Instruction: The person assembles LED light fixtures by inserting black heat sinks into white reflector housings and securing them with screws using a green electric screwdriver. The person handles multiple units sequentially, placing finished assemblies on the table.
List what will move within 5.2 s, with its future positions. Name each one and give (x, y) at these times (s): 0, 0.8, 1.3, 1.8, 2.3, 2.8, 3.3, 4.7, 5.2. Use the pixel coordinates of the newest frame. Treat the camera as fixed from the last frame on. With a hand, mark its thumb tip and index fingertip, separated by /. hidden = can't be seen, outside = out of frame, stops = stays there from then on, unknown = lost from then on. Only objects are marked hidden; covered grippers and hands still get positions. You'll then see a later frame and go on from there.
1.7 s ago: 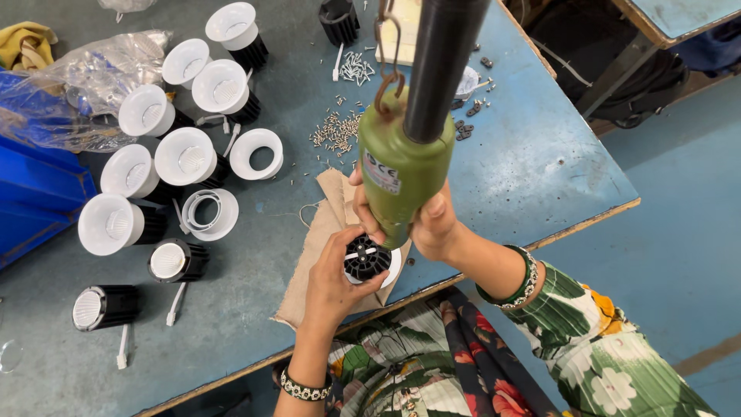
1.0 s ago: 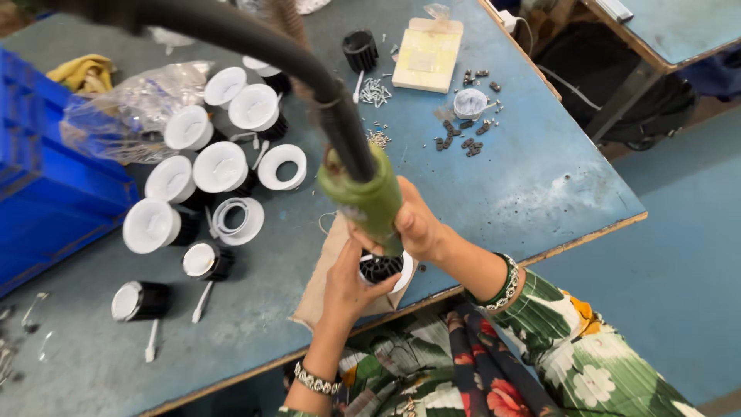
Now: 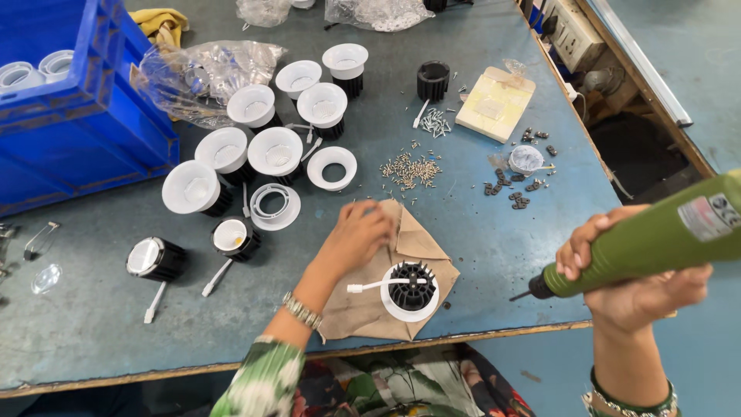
green electric screwdriver: (648, 241) (633, 254) (656, 266) (683, 265) (691, 212) (673, 128) stops
beige cloth: (380, 276) (376, 296) (379, 274) stops
small pale yellow cardboard box: (496, 104) (496, 104) (496, 104) (496, 104) (496, 104) (496, 104) (482, 105) (348, 211) (358, 210)
left hand: (384, 243)/(387, 236) (364, 267)/(382, 257) (340, 208)/(342, 196) (337, 191)/(339, 185) (410, 163)/(410, 149) (322, 251)/(325, 232) (263, 285)/(270, 272) (345, 200)/(357, 194) (347, 201)/(359, 193)
right hand: (716, 275)/(606, 242) (692, 295)/(599, 252) (727, 307)/(626, 258) (727, 311)/(629, 257) (696, 273)/(598, 218) (499, 108)/(542, 93) (486, 117)/(505, 105) (389, 209)/(367, 206) (392, 214)/(367, 210)

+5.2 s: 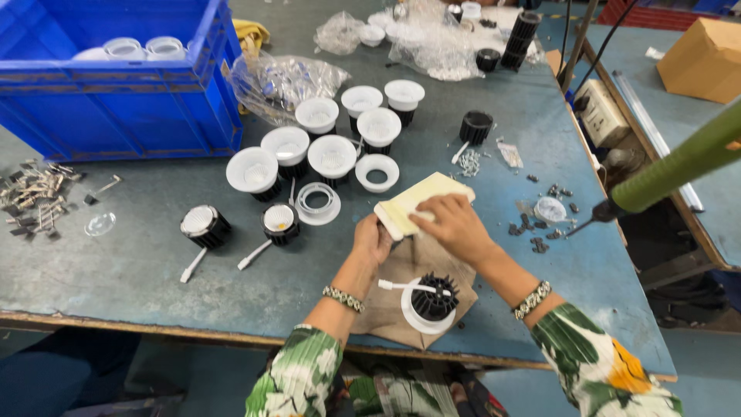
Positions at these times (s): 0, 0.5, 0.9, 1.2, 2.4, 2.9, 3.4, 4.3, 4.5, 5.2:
green electric screwdriver: (685, 162) (685, 162) (685, 162) (685, 162) (685, 162) (662, 192) (610, 304) (600, 312) (595, 311) (587, 309)
small pale yellow cardboard box: (421, 203) (427, 203) (480, 173) (526, 156) (522, 142) stops
left hand: (379, 210)/(392, 205) (382, 208)/(394, 206) (399, 221)/(409, 212) (394, 225)/(403, 220) (382, 211)/(383, 204) (387, 227)/(385, 223) (404, 332)/(402, 329) (422, 333)/(417, 326) (422, 332)/(417, 326) (423, 331)/(421, 320)
right hand: (430, 223)/(410, 215) (440, 218)/(420, 210) (484, 182)/(495, 172) (529, 162)/(543, 156) (486, 221)/(504, 198) (699, 198)/(668, 168) (721, 352)/(606, 284) (724, 347)/(637, 280) (721, 348)/(631, 285) (711, 339)/(620, 281)

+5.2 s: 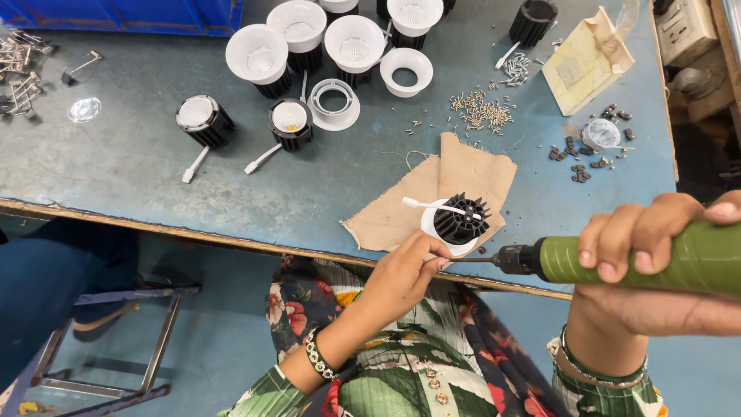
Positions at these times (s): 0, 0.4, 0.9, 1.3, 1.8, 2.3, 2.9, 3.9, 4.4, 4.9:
green electric screwdriver: (660, 257) (604, 171) (336, 83) (291, 81) (359, 97) (376, 101) (309, 102) (268, 32) (358, 7) hidden
light fixture with black heat sink and white reflector: (457, 224) (457, 221) (459, 214) (459, 214) (461, 215) (463, 214) (462, 215) (462, 209) (460, 222) (458, 219)
left hand: (442, 262)/(440, 251) (450, 256)/(430, 196) (458, 240)/(453, 190) (459, 239)/(454, 189) (461, 238)/(457, 189) (461, 238)/(456, 187) (461, 238)/(457, 189) (459, 231)/(453, 183) (454, 244)/(451, 194) (452, 245)/(450, 193)
right hand: outside/(696, 229) outside/(667, 166) (666, 132)/(558, 105) (631, 126)/(535, 106) (645, 117)/(545, 100) (642, 112)/(545, 100) (623, 118)/(531, 104) (608, 124)/(508, 118) (615, 132)/(508, 135) outside/(632, 105)

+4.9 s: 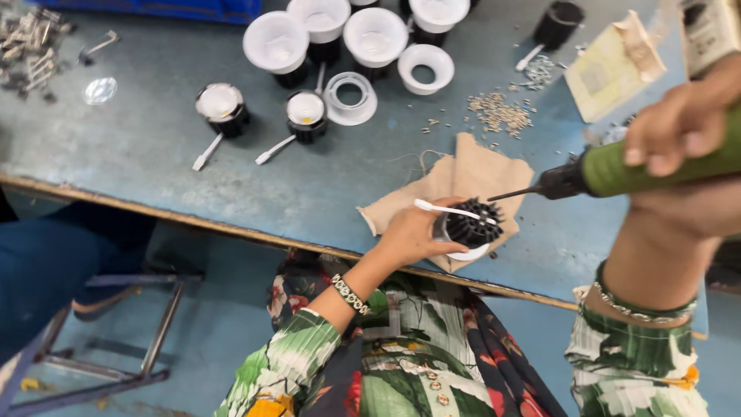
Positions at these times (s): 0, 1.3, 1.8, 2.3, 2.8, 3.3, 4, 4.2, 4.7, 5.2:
green electric screwdriver: (683, 156) (710, 283) outside (696, 154) (688, 152) (615, 160) outside outside (737, 242) (647, 214)
light fixture with black heat sink and white reflector: (469, 227) (454, 225) (454, 225) (452, 226) (453, 227) (449, 236) (466, 214) (458, 215) (461, 219) (478, 217)
left hand: (462, 253)/(462, 201) (534, 297)/(535, 267) (503, 265)/(516, 206) (469, 240)/(488, 204) (472, 239)/(489, 202) (469, 246)/(479, 206) (479, 237)/(483, 196) (481, 195)/(465, 178) (507, 197)/(491, 208) (501, 168)/(507, 199)
right hand: outside/(662, 122) outside/(610, 245) outside/(663, 211) (712, 215)/(592, 149) (705, 211)/(587, 148) (615, 196)/(541, 158) outside/(704, 161) outside/(713, 196) outside/(685, 231) (725, 272)/(614, 190)

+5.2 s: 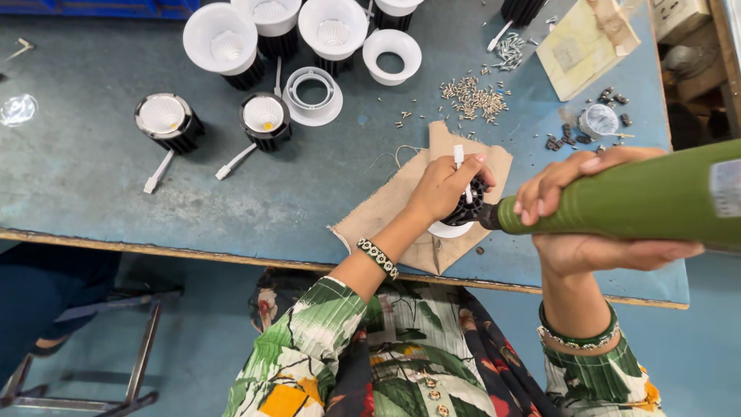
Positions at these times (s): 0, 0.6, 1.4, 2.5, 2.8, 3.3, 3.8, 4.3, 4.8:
green electric screwdriver: (631, 199) (595, 175) (706, 163) outside outside outside stops
light fixture with black heat sink and white reflector: (459, 206) (461, 206) (448, 198) (449, 212) (449, 212) (425, 188) (432, 238) (214, 76) (147, 46)
left hand: (479, 156)/(487, 186) (480, 155)/(488, 186) (478, 161)/(478, 147) (511, 320)/(509, 356) (437, 248)/(417, 218) (401, 170)/(416, 158) (395, 228)/(396, 203) (201, 106)/(167, 65) (128, 33)/(116, 53)
right hand: (712, 255)/(595, 175) (725, 238)/(602, 168) (711, 184)/(579, 137) outside outside outside (452, 238)/(449, 217) (413, 266)/(410, 225) (425, 311)/(423, 296)

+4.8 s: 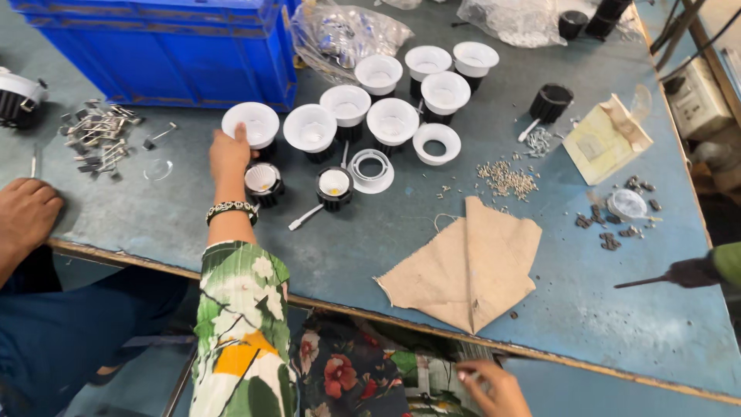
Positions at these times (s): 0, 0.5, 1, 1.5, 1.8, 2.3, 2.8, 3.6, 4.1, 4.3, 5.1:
black heat sink with LED and white wire: (335, 188) (335, 188) (335, 188) (335, 188) (340, 190) (490, 314) (560, 324) (587, 319) (522, 293) (516, 296) (479, 282)
white reflector housing ring: (370, 170) (370, 170) (370, 170) (370, 170) (370, 170) (370, 170) (374, 175) (482, 294) (475, 293) (474, 294) (467, 299)
left hand: (241, 121)/(228, 134) (382, 258)/(373, 244) (397, 263)/(389, 244) (383, 243)/(351, 215) (356, 204)/(320, 164) (500, 356)/(487, 279) (361, 194)/(368, 175) (481, 312)/(473, 270) (472, 325)/(469, 261) (474, 325)/(470, 261) (483, 315)/(475, 252)
right hand: (460, 374)/(458, 359) (482, 332)/(480, 324) (493, 331)/(498, 322) (481, 342)/(489, 337) (463, 357)/(468, 348) (533, 317)/(474, 281) (595, 352)/(550, 309) (583, 349)/(602, 296) (518, 322)/(541, 265) (513, 328)/(534, 267) (505, 303)/(540, 258)

